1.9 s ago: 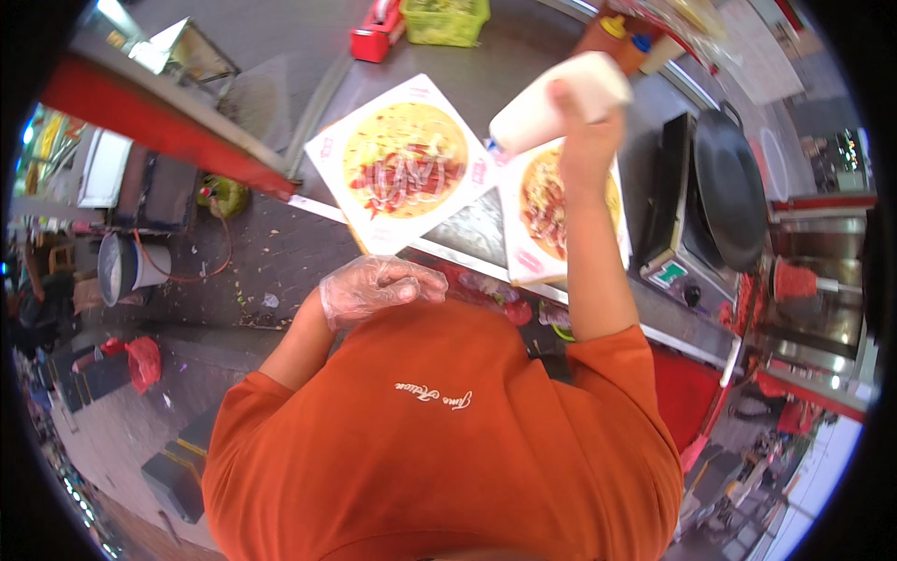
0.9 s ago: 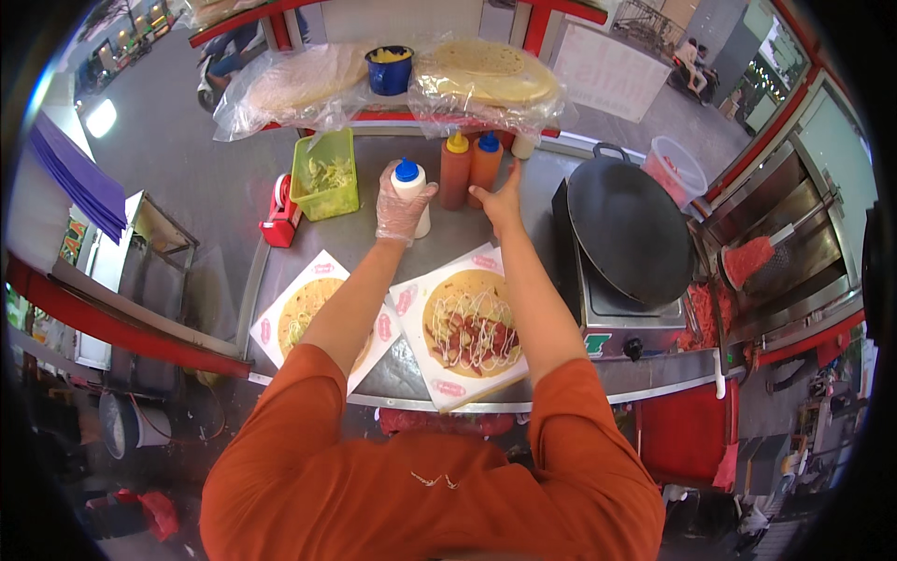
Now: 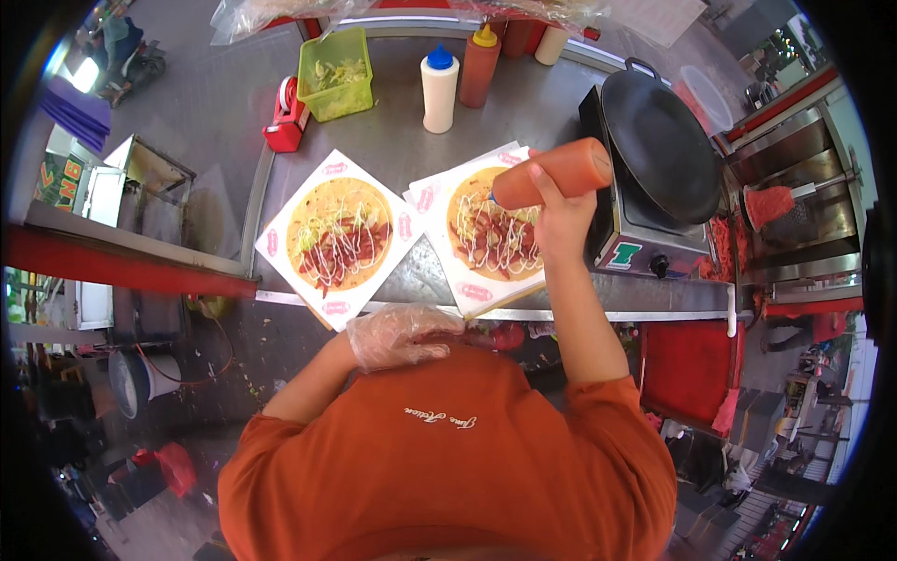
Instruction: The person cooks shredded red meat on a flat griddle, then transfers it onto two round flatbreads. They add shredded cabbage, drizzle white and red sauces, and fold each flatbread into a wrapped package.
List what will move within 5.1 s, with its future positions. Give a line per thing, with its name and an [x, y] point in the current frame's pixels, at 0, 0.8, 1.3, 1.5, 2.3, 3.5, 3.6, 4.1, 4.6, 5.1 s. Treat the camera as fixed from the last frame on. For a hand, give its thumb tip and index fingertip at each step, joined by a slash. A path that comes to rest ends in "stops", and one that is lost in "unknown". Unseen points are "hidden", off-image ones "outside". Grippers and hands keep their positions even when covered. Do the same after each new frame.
orange sauce bottle with blue cap: [551, 174] [626, 201] [637, 229] [601, 228] [543, 173] [372, 187] [389, 171] [334, 218] [350, 152] [349, 294]
left hand: [445, 359]/[457, 330] [381, 338]/[383, 337] [359, 351]/[361, 349] [370, 349]/[372, 348] [348, 379]/[349, 378] [338, 357]/[337, 357] [339, 352]/[338, 352] [353, 374]/[352, 376] [334, 374]/[339, 374] [310, 245]/[356, 225]
right hand: [528, 174]/[553, 153] [608, 186]/[635, 173] [611, 216]/[628, 200] [582, 213]/[599, 198] [538, 158]/[563, 133] [373, 176]/[387, 138] [386, 173]/[401, 137] [326, 226]/[339, 187] [340, 158]/[357, 118] [359, 309]/[330, 280]

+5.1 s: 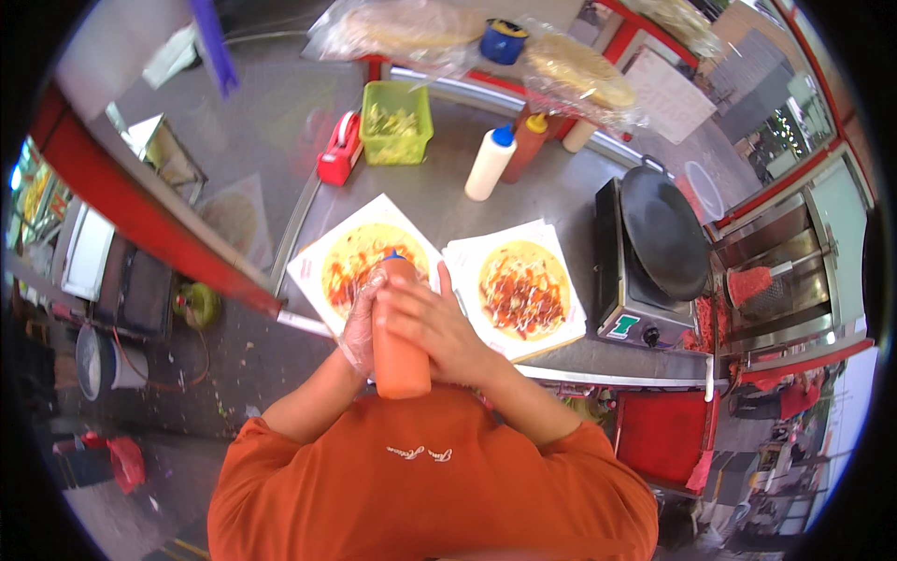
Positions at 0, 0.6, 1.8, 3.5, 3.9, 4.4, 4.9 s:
orange sauce bottle with blue cap: [399, 330] [445, 156] [448, 164] stops
red sauce bottle with yellow cap: [524, 147] [519, 143] [592, 258] [537, 176] stops
round flatbread with meat and cabbage: [364, 266] [364, 266] [364, 266] [364, 266] [364, 266] [379, 272] [378, 254]
white wrapping paper with pink print: [364, 269] [364, 269] [364, 269] [364, 269] [364, 269] [374, 280] [365, 236]
left hand: [364, 276]/[409, 268] [463, 170]/[436, 137] [426, 401]/[435, 380] [312, 267]/[307, 257] [324, 278]/[325, 278] [332, 292]/[341, 285] [344, 268]/[336, 261]
right hand: [401, 345]/[387, 313] [493, 160]/[515, 136] [568, 252]/[580, 241] [508, 193]/[541, 176] [398, 230]/[404, 217] [374, 208]/[393, 191] [373, 212]/[386, 202]

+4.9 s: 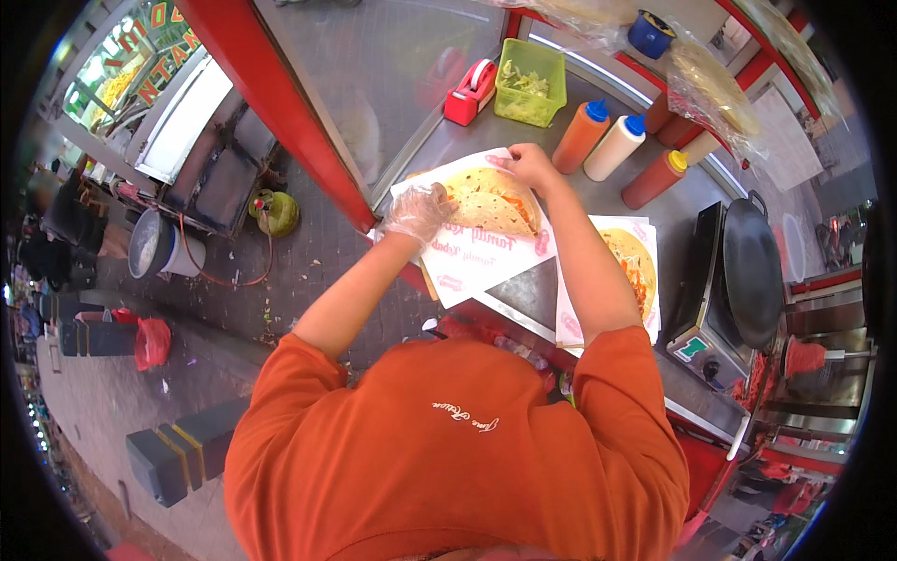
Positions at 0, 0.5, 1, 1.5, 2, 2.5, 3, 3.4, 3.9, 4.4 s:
round flatbread with meat and cabbage: [489, 203] [471, 218] [473, 247] [475, 249] [462, 254] [475, 256] [477, 258] [467, 252] hidden hidden
white wrapping paper with pink print: [481, 182] [475, 199] [466, 220] [472, 219] [465, 222] [469, 225] [471, 229] [468, 224] [477, 222] [477, 219]
left hand: [451, 208]/[443, 199] [468, 236]/[472, 213] [462, 270]/[474, 245] [451, 276]/[465, 261] [450, 274]/[461, 254] [454, 275]/[471, 251] [456, 285]/[477, 261] [440, 276]/[459, 260] [475, 234]/[467, 232] [482, 236]/[477, 216]
right hand: [492, 163]/[505, 157] [495, 196]/[506, 191] [480, 251]/[481, 230] [467, 282]/[462, 280] [464, 275]/[465, 257] [457, 300]/[446, 291] [466, 288]/[463, 284] [467, 280]/[465, 267] [487, 225]/[490, 221] [489, 238]/[489, 218]

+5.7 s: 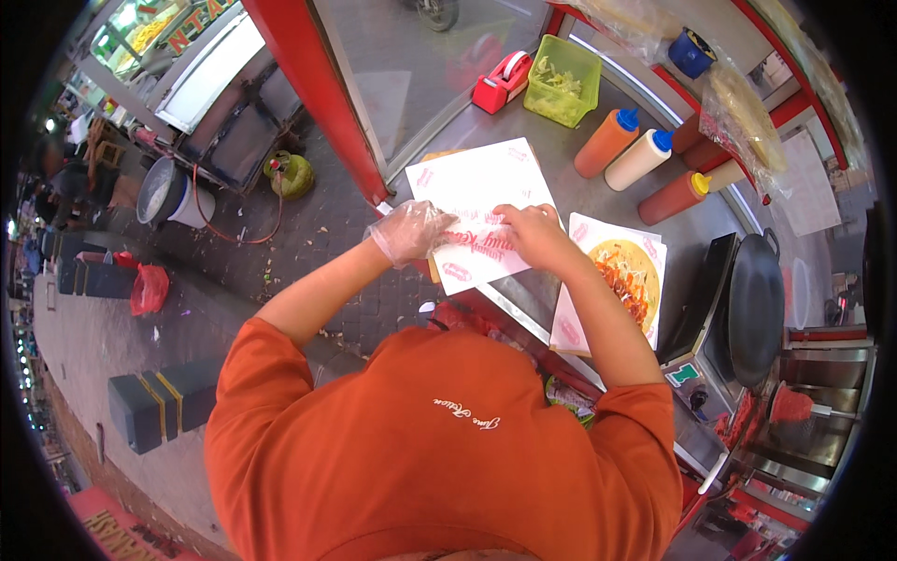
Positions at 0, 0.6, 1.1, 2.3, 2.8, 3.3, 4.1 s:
round flatbread with meat and cabbage: hidden hidden hidden hidden hidden [505, 259] [523, 224]
white wrapping paper with pink print: [478, 215] [480, 193] [476, 204] [495, 201] [532, 192] [505, 262] [524, 227]
left hand: [449, 242]/[450, 221] [460, 214]/[453, 186] [454, 217]/[455, 206] [480, 223]/[480, 194] [484, 218]/[483, 190] [559, 201]/[557, 190] [484, 208]/[522, 151]
right hand: [506, 234]/[503, 213] [501, 194]/[510, 167] [502, 229]/[503, 222] [496, 199]/[504, 219] [493, 209]/[509, 189] [489, 263]/[510, 239] [490, 236]/[505, 208]

